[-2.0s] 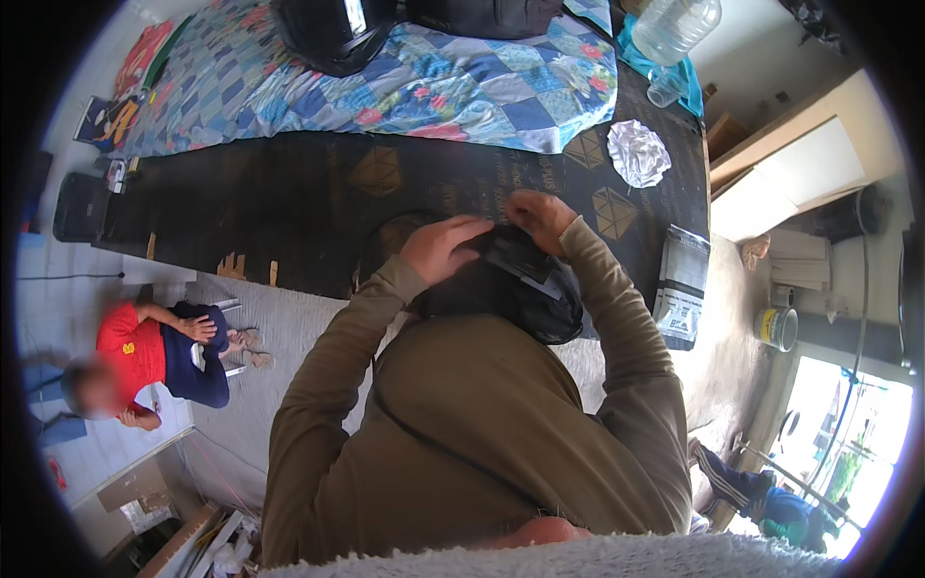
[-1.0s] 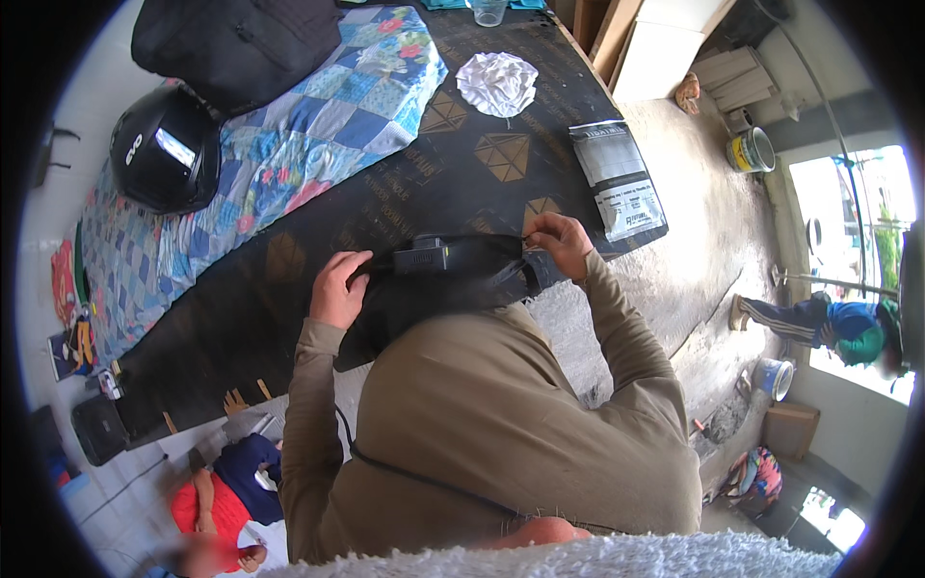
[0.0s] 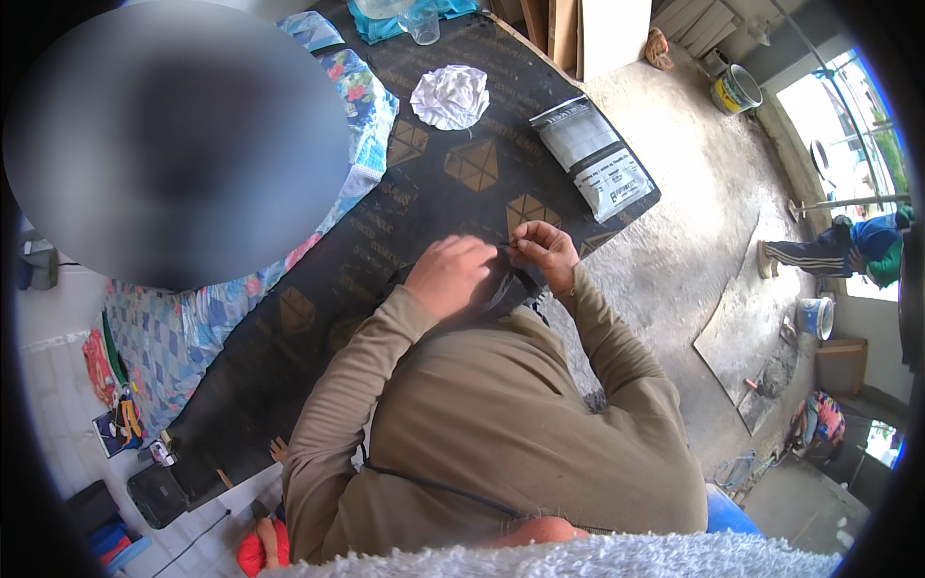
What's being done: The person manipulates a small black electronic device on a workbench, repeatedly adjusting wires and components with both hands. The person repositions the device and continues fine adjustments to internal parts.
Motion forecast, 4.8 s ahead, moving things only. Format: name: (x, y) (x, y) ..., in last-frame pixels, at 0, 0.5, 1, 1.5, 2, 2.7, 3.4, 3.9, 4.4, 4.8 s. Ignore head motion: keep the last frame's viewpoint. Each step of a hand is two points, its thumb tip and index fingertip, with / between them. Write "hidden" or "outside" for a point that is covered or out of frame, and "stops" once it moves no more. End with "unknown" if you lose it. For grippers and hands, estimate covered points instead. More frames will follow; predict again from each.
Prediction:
black zippered pouch: (491, 289) (491, 288) (480, 302) (479, 302) (474, 308) (475, 307) (480, 299) stops
left hand: (484, 275)/(492, 253) (492, 251)/(494, 247) (492, 257)/(499, 249) (487, 266)/(489, 259) (486, 270)/(493, 263) (490, 273)/(489, 262) (481, 263)/(490, 246) (479, 260)/(485, 251) (483, 262)/(488, 256) (499, 266)/(500, 260)
right hand: (520, 242)/(517, 235) (525, 249)/(523, 238) (509, 285)/(513, 271) (504, 289)/(506, 292) (500, 301)/(508, 298) (500, 289)/(504, 279) (516, 263)/(516, 259) (506, 269)/(496, 261) (525, 271)/(513, 262) (526, 261)/(516, 257)

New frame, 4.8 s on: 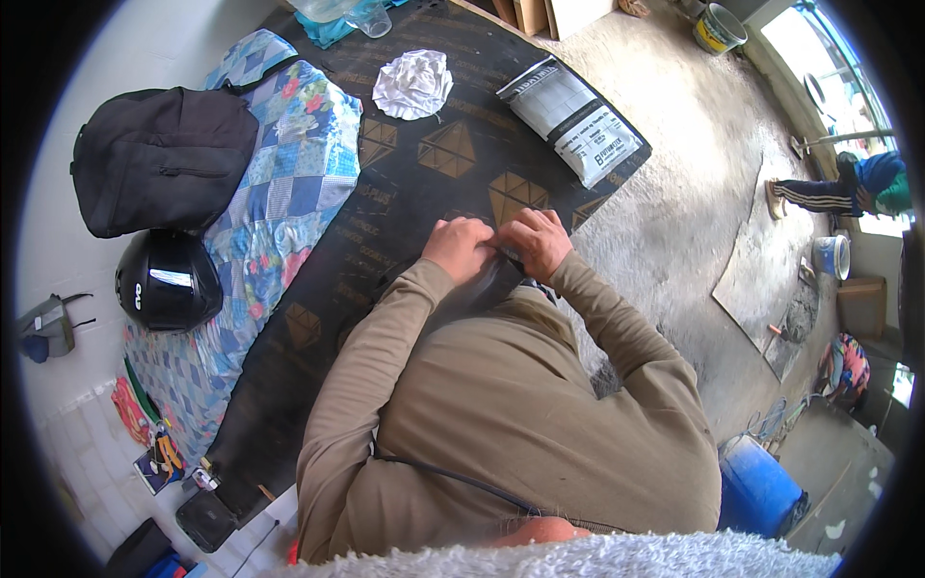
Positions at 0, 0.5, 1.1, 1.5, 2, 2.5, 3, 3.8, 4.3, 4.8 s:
black zippered pouch: (480, 289) (467, 303) (459, 309) (455, 309) stops
right hand: (516, 241)/(504, 240) (497, 266)/(498, 269) (496, 274)/(499, 263) (496, 276)/(495, 268) (497, 268)/(502, 255) (497, 267)/(502, 257) (499, 265)/(502, 255) (506, 269)/(505, 254) (508, 269)/(504, 256) (503, 264)/(506, 254)

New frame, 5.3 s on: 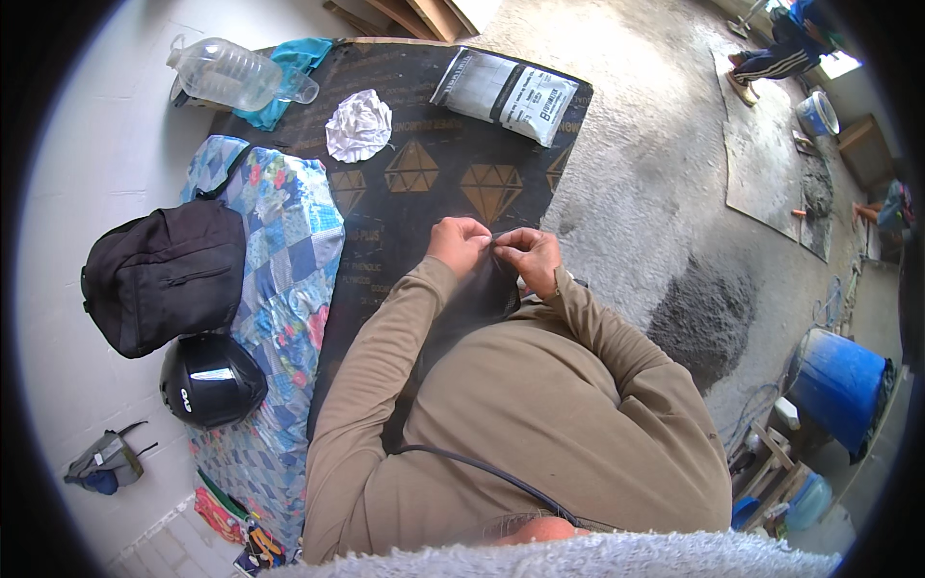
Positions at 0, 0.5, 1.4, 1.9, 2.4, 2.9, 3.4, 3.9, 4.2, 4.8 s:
black zippered pouch: (474, 301) (476, 303) (478, 302) (478, 300) (479, 288) (465, 293) (448, 307) (439, 319) (436, 314) (437, 309)
left hand: (485, 238)/(486, 237) (489, 241)/(488, 239) (490, 240)/(487, 240) (489, 241)/(490, 229) (472, 325)/(458, 279) (434, 324)/(436, 315) (410, 323)/(386, 304) (402, 331)/(396, 330) (397, 321)/(391, 319) (396, 303)/(397, 308)
right hand: (500, 250)/(497, 242) (505, 253)/(499, 247) (506, 252)/(502, 251) (504, 246)/(500, 229) (509, 229)/(508, 234) (493, 233)/(501, 228) (485, 237)/(487, 232) (464, 266)/(461, 257) (448, 252)/(447, 245) (439, 248)/(447, 244)

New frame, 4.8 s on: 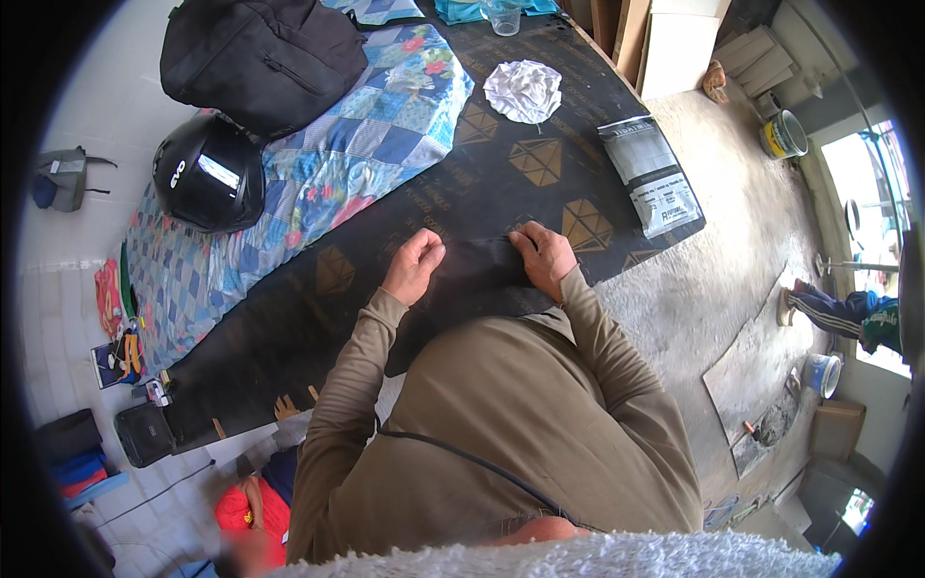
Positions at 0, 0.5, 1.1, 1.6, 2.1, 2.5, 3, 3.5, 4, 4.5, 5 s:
black zippered pouch: (471, 280) (491, 287) (524, 278) (495, 282) (487, 280) (479, 281) stops
left hand: (442, 248)/(439, 251) (442, 258)/(448, 234) (516, 305)/(523, 294) (549, 294)/(550, 284) (545, 287)/(548, 280) (550, 288)/(549, 281) (546, 296)/(547, 290) (543, 285)/(543, 282) stops
right hand: (515, 237)/(520, 238) (588, 247)/(585, 246) (552, 267)/(553, 258) (588, 270)/(579, 268) (586, 259)/(580, 262) (578, 274)/(573, 267) (560, 288)/(559, 279) stops

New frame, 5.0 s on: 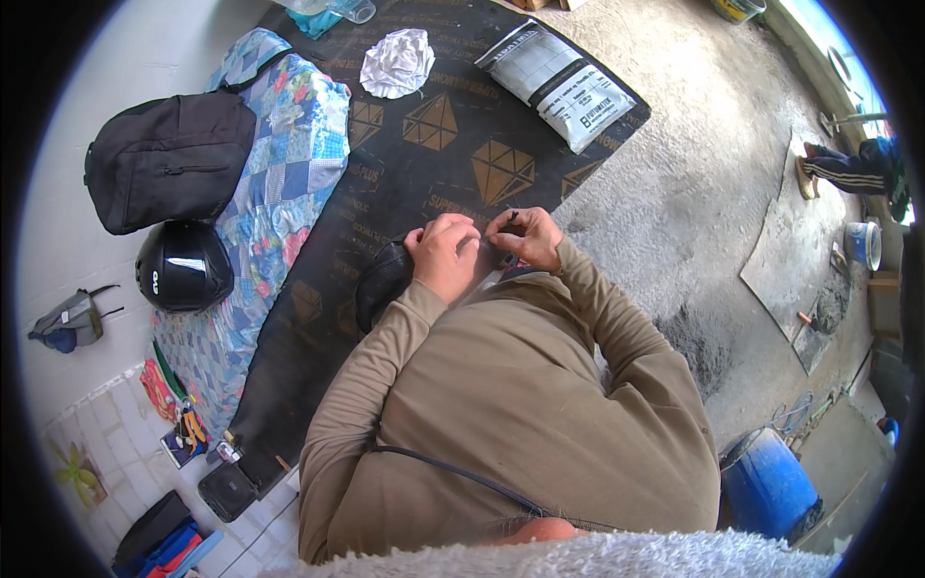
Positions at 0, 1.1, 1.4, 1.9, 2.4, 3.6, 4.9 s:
left hand: (472, 245)/(472, 241) (472, 247)/(470, 243) (471, 246)/(471, 241) (472, 248)/(476, 240) (470, 250)/(471, 244) (462, 237)/(462, 234) (462, 231)/(459, 227)

